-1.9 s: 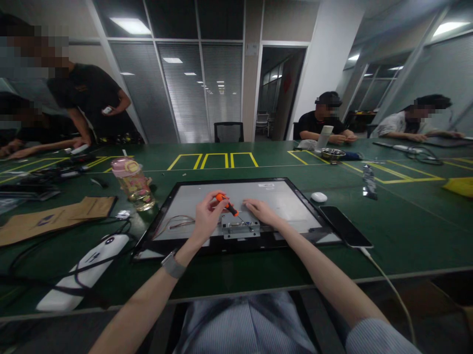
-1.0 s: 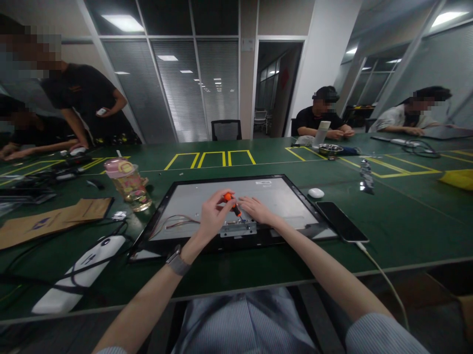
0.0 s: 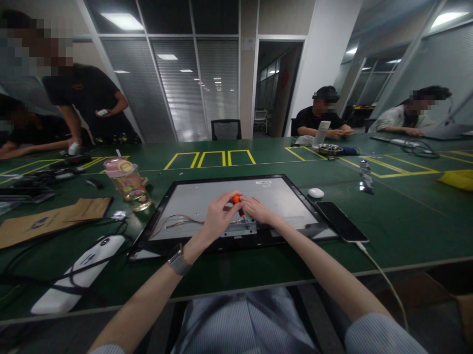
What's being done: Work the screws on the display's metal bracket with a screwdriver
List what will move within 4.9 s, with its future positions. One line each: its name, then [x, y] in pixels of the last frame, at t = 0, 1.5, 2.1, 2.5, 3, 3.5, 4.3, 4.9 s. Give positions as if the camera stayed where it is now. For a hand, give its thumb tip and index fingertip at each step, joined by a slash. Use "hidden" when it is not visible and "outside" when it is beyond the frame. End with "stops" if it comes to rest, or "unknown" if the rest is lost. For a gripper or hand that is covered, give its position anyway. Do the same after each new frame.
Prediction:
left hand: [242, 204]/[243, 196] [239, 197]/[245, 188] [237, 195]/[244, 189] [238, 196]/[242, 189] [243, 201]/[243, 191] [243, 202]/[246, 189] [241, 200]/[247, 190] [237, 195]/[242, 190]

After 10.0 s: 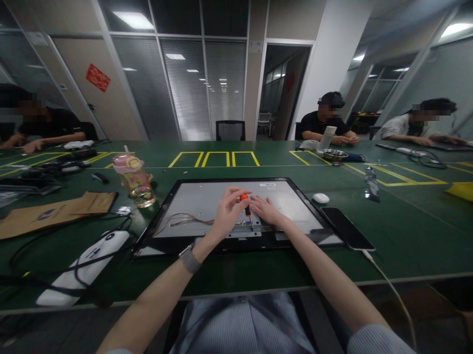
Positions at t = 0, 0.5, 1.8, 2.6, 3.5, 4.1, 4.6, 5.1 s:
left hand: [246, 198]/[251, 192] [248, 200]/[251, 190] [243, 196]/[246, 191] [241, 195]/[248, 188] [242, 194]/[247, 188] [244, 196]/[247, 190] [244, 196]/[246, 193] [236, 192]/[244, 190]

